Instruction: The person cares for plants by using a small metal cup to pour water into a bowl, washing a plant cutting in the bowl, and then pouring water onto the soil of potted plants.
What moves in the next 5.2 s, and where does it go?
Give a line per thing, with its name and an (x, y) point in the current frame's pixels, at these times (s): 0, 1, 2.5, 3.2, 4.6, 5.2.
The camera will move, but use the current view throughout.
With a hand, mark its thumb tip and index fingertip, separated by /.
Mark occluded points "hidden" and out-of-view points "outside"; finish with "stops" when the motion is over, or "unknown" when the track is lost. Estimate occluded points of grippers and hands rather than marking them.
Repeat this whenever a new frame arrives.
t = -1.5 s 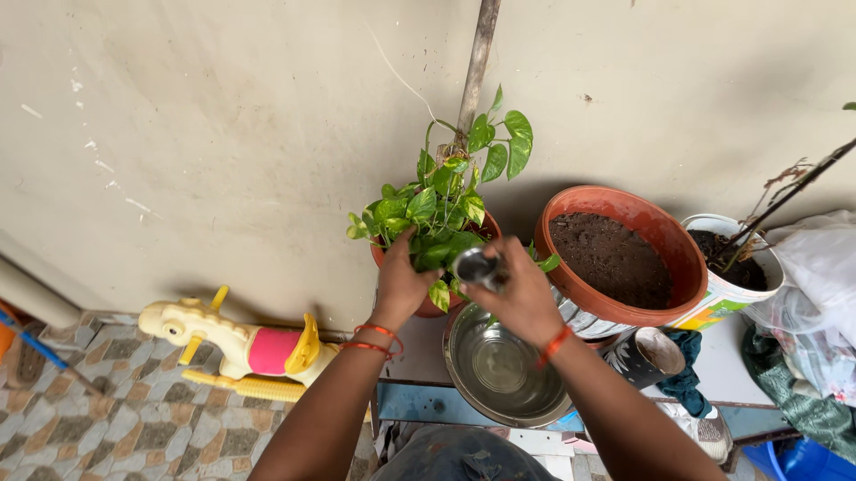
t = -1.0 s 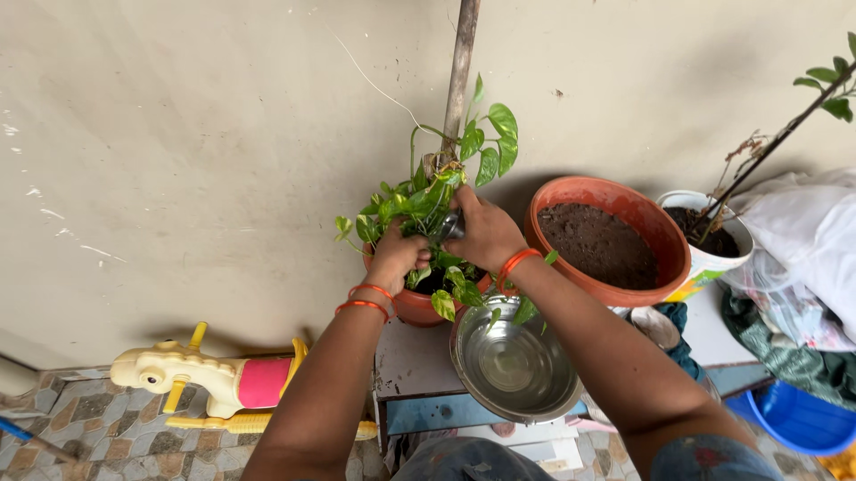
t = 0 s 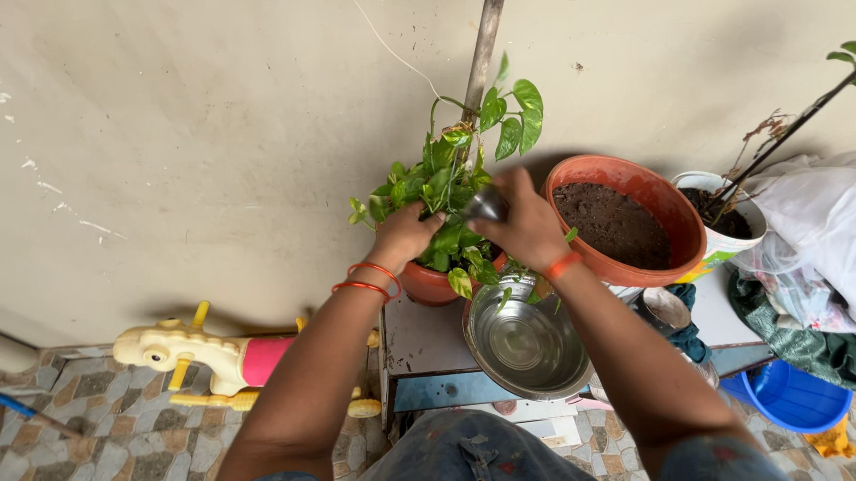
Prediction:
small steel cup: (486, 206) (521, 354) (517, 164) (593, 239) (579, 344) (625, 232)
left hand: (440, 213)/(433, 213) (524, 322)/(525, 319) (514, 291)/(513, 277) (547, 344)/(552, 328) (515, 61)/(488, 73) (522, 41)/(503, 84)
right hand: (469, 229)/(498, 180) (513, 373)/(510, 364) (500, 185)/(525, 150) (584, 259)/(608, 225) (562, 335)/(576, 311) (619, 259)/(639, 221)

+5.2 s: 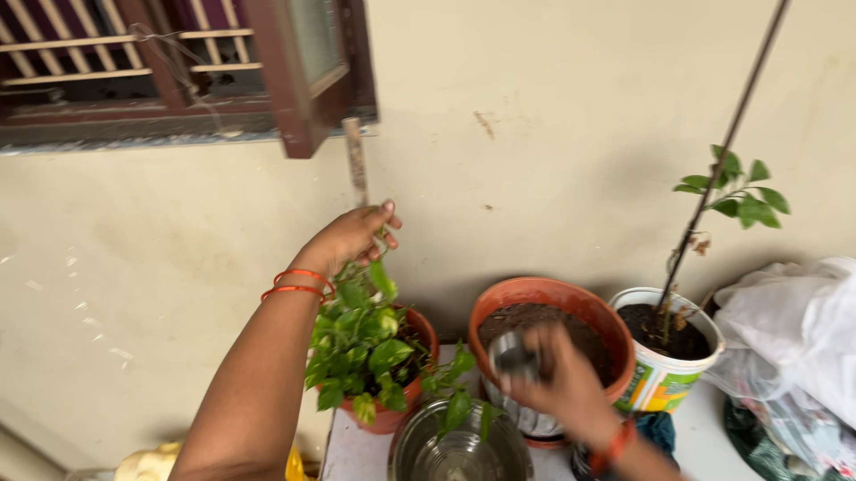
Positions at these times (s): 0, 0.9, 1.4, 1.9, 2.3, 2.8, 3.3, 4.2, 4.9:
small steel cup: (514, 357) (387, 175) (393, 185) (381, 191) (376, 199) (479, 396) (477, 480) outside (507, 411)
left hand: (390, 202)/(395, 231) (388, 220)/(392, 214) (398, 244)/(388, 222) (388, 241)/(372, 218) (391, 231)/(375, 215) (367, 321)/(363, 302) outside/(470, 480) outside (471, 394)/(465, 396)
right hand: (506, 385)/(530, 344) (384, 201)/(392, 146) (389, 213)/(399, 158) (386, 216)/(380, 168) (386, 217)/(368, 177) (470, 427)/(484, 389) outside outside (500, 437)/(523, 421)

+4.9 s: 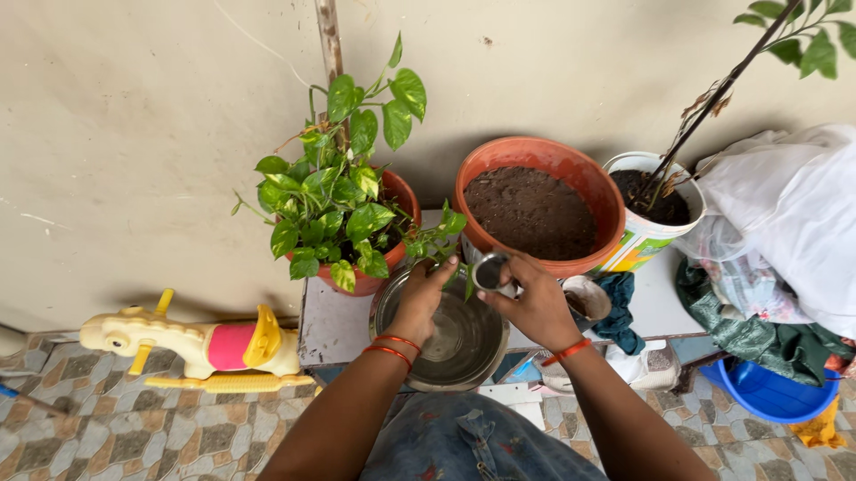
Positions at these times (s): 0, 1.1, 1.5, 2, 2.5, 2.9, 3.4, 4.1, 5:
small steel cup: (492, 274) (460, 253) (470, 269) (506, 282) (498, 275) (482, 276) (487, 291) (502, 227) (469, 241)
left hand: (452, 258)/(443, 260) (450, 286)/(446, 280) (450, 297)/(445, 293) (478, 304)/(471, 286) (459, 290)/(463, 290) (451, 307)/(453, 299) (447, 320)/(447, 313) (472, 243)/(462, 209) (464, 285)/(459, 284)
right hand: (483, 298)/(507, 283) (455, 276)/(470, 253) (464, 290)/(479, 271) (492, 302)/(517, 286) (492, 297)/(505, 274) (481, 297)/(487, 273) (481, 313)/(494, 291) (482, 248)/(515, 199) (481, 257)/(463, 224)

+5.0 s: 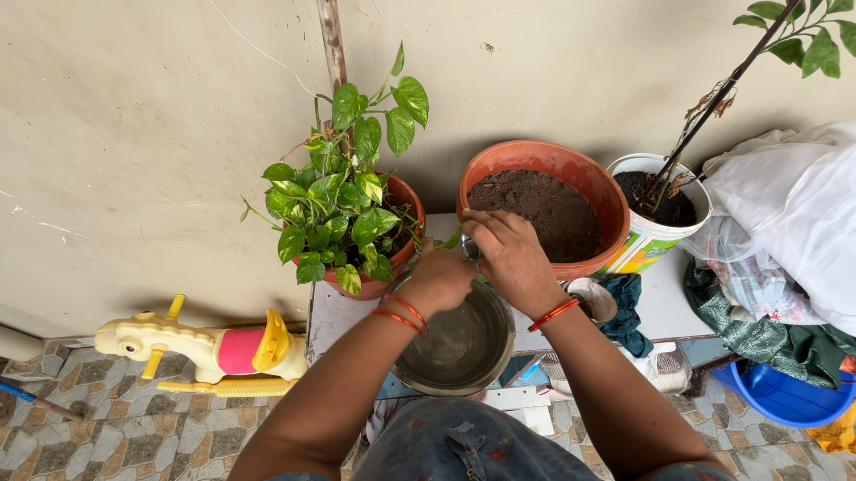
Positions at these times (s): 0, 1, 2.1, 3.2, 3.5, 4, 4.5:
small steel cup: (472, 246) hidden (456, 291) (495, 337) (509, 334) (470, 372) (328, 431)
large steel bowl: (447, 333) (447, 333) (447, 333) (446, 333) (441, 333) (415, 383) (284, 480)
left hand: (468, 289)/(464, 288) (436, 348)/(439, 351) (366, 254)/(361, 241) (410, 359)/(394, 363) (421, 373)/(405, 360) (402, 445)/(376, 420) outside
right hand: (484, 261)/(466, 228) (454, 347)/(447, 334) (460, 317)/(477, 308) (495, 362)/(507, 350) (508, 361)/(520, 349) (473, 401)/(485, 384) (342, 461)/(348, 437)

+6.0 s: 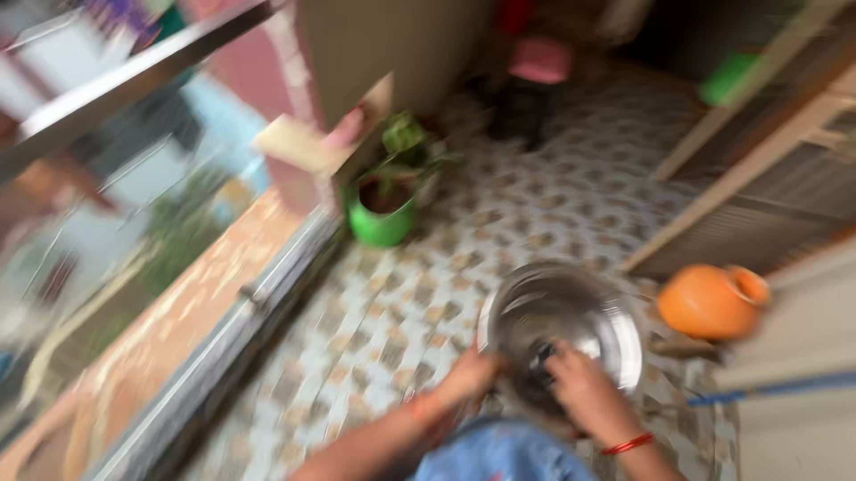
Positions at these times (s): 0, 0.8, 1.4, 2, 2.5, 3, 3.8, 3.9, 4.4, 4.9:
small steel cup: (543, 359) (499, 193) (478, 154) hidden hidden hidden (535, 149) (543, 146) (577, 105) (625, 75)
large steel bowl: (560, 342) (493, 148) (462, 96) hidden hidden (407, 79) (550, 142) (556, 134) (588, 95) (632, 69)
left hand: (507, 366)/(511, 367) (476, 182)/(449, 169) (452, 132)/(430, 127) unknown
right hand: (557, 387)/(551, 364) (506, 205)/(496, 189) (480, 164)/(467, 150) unknown

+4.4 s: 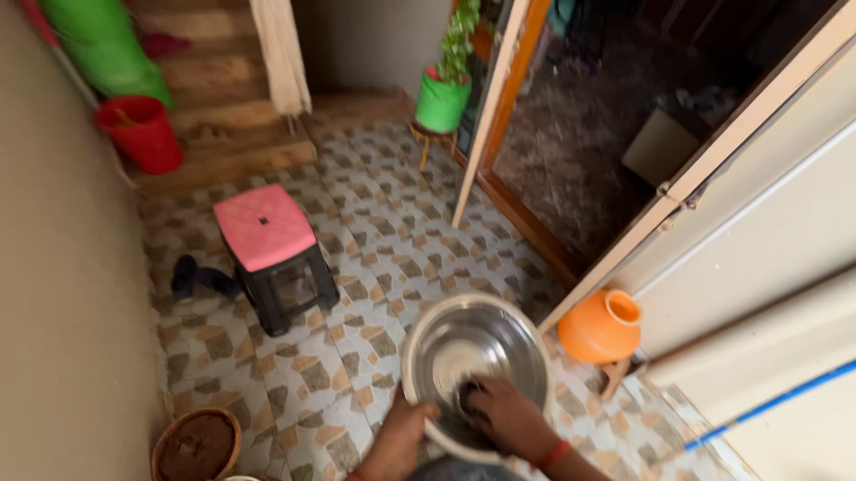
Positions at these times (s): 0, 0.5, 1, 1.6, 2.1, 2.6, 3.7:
small steel cup: (471, 397) (439, 254) (409, 144) (406, 68) (411, 47) (399, 38) (438, 61)
large steel bowl: (476, 377) (441, 247) (415, 147) (411, 69) (416, 49) (400, 38) (419, 34)
left hand: (435, 410)/(418, 372) (409, 265)/(399, 247) (389, 161)/(379, 152) (385, 77)/(385, 73) (394, 51)/(390, 53) (381, 40)/(381, 40) (405, 32)/(409, 30)
right hand: (474, 419)/(470, 404) (444, 273)/(443, 260) (412, 157)/(409, 147) (403, 80)/(403, 70) (409, 53)/(408, 47) (398, 42)/(400, 42) (434, 60)/(437, 65)

